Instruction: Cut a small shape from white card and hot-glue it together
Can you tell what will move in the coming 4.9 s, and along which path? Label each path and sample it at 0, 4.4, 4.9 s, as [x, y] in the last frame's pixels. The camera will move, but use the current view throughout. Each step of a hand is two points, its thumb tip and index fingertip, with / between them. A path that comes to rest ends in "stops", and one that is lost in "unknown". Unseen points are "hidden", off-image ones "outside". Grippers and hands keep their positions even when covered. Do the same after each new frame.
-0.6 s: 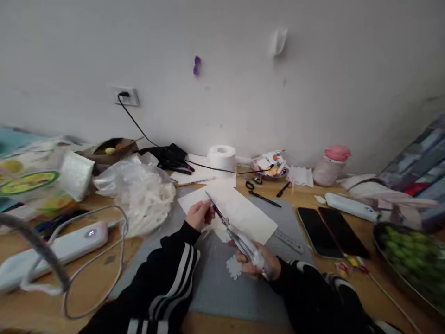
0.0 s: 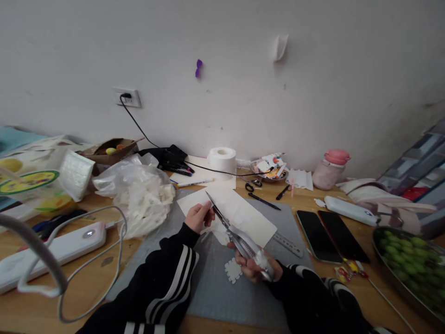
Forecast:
left hand: [215, 200]/[212, 215] [214, 203]/[216, 200] [213, 199]/[211, 215]

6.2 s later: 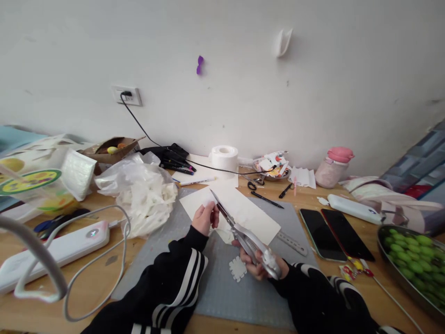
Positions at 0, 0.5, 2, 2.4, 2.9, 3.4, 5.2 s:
right hand: [254, 256]/[236, 248] [249, 268]/[237, 250] [258, 260]/[235, 246] [248, 275]/[236, 251] [259, 255]/[236, 250] [247, 275]/[236, 251] [248, 267]/[236, 254]

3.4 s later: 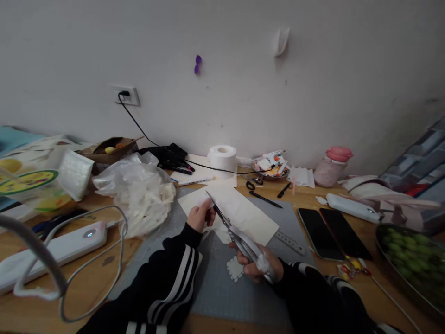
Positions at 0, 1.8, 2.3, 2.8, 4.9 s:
right hand: [244, 276]/[233, 252] [244, 268]/[233, 254] [244, 267]/[232, 251] [246, 262]/[232, 253] unknown

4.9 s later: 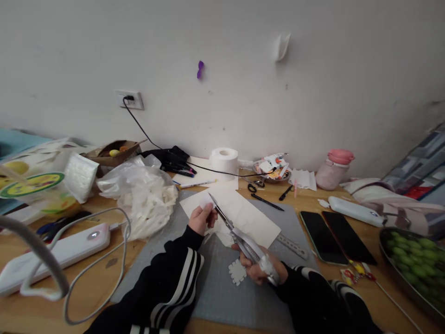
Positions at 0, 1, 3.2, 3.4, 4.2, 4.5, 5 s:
left hand: [214, 202]/[214, 212] [212, 201]/[214, 213] [214, 202]/[211, 213] [213, 200]/[212, 213] [211, 200]/[215, 209] [216, 201]/[214, 213] [214, 201]/[216, 197]

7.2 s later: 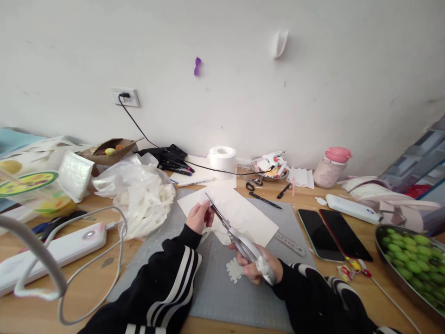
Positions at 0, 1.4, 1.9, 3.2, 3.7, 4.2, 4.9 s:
left hand: [211, 200]/[209, 211] [209, 199]/[210, 211] [209, 202]/[212, 199] [211, 199]/[210, 212] [208, 201]/[210, 211] [208, 197]/[207, 213] [210, 198]/[204, 213]
right hand: [244, 277]/[233, 251] [244, 265]/[234, 252] [247, 260]/[233, 252] [247, 262]/[234, 252] [246, 259]/[233, 251] [249, 260]/[233, 252] [242, 258]/[232, 252]

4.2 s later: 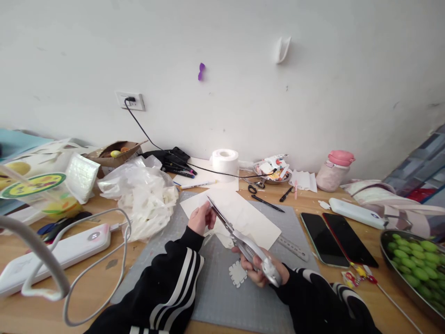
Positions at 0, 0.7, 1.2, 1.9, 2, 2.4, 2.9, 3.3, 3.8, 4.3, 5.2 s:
left hand: [211, 200]/[210, 216] [213, 200]/[207, 216] [213, 204]/[216, 202] unknown
right hand: [252, 264]/[236, 255] [246, 261]/[235, 256] [248, 279]/[237, 257] [253, 263]/[237, 255] [252, 263]/[236, 254] [252, 265]/[239, 254] [248, 267]/[234, 250] [247, 279]/[238, 254] [249, 268]/[236, 255] [247, 282]/[237, 256] [255, 262]/[237, 257]

